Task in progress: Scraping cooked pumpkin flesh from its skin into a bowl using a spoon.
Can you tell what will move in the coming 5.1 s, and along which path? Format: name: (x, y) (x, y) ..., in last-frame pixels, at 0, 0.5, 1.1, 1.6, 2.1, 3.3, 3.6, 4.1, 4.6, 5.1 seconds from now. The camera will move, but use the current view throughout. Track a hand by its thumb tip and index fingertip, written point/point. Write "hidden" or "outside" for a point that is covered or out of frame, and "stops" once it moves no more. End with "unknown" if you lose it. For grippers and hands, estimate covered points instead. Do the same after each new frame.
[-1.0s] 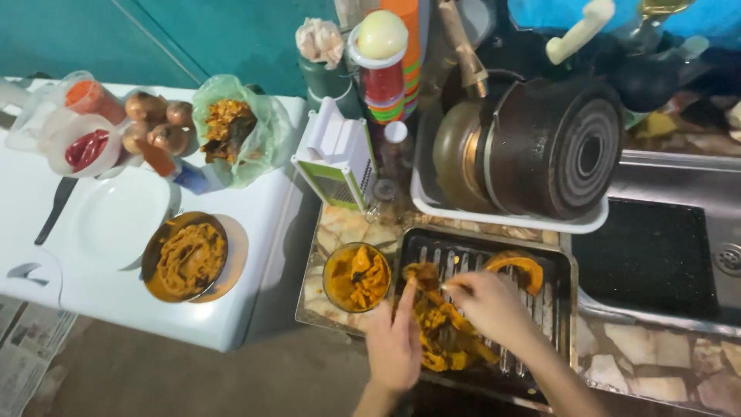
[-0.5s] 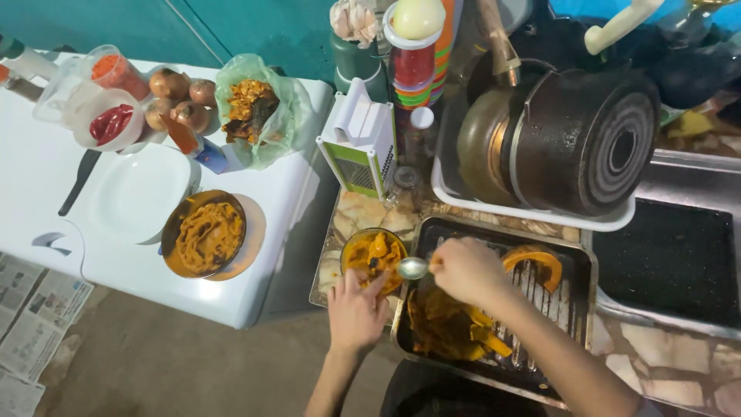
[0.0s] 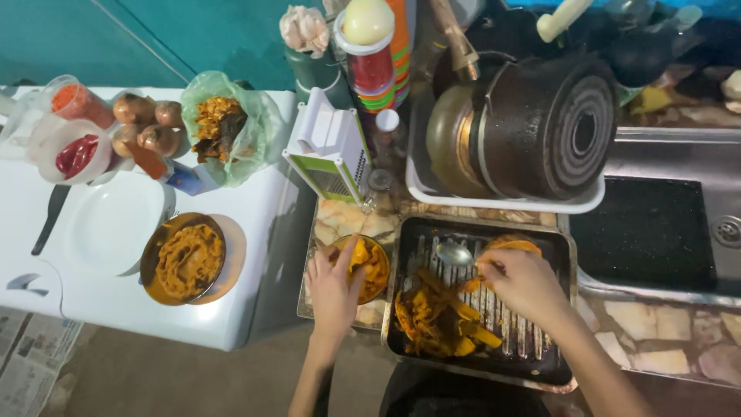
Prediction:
metal spoon: (457, 255) (524, 282) (493, 296) (490, 291) (525, 296) (508, 317) (514, 304) (516, 311) (542, 306) (522, 275)
small cooked pumpkin slice with dark skin: (471, 284) (471, 284) (492, 283) (476, 284) (505, 300) (507, 292) (506, 285) (508, 288) (503, 303) (501, 306)
left hand: (364, 271)/(353, 236) (393, 278)/(389, 249) (467, 282)/(471, 274) (462, 281)/(468, 276) (494, 301)/(499, 289) (499, 315)/(500, 249) (503, 315)/(502, 249) (501, 318)/(504, 251) (501, 294)/(514, 277) (495, 295)/(512, 259)
right hand: (481, 268)/(480, 263) (544, 298)/(542, 292) (515, 331)/(502, 296) (511, 327)/(507, 293) (541, 329)/(538, 302) (553, 346)/(522, 317) (550, 339)/(528, 307) (547, 342)/(531, 318) (560, 331)/(556, 312) (549, 313)/(531, 277)

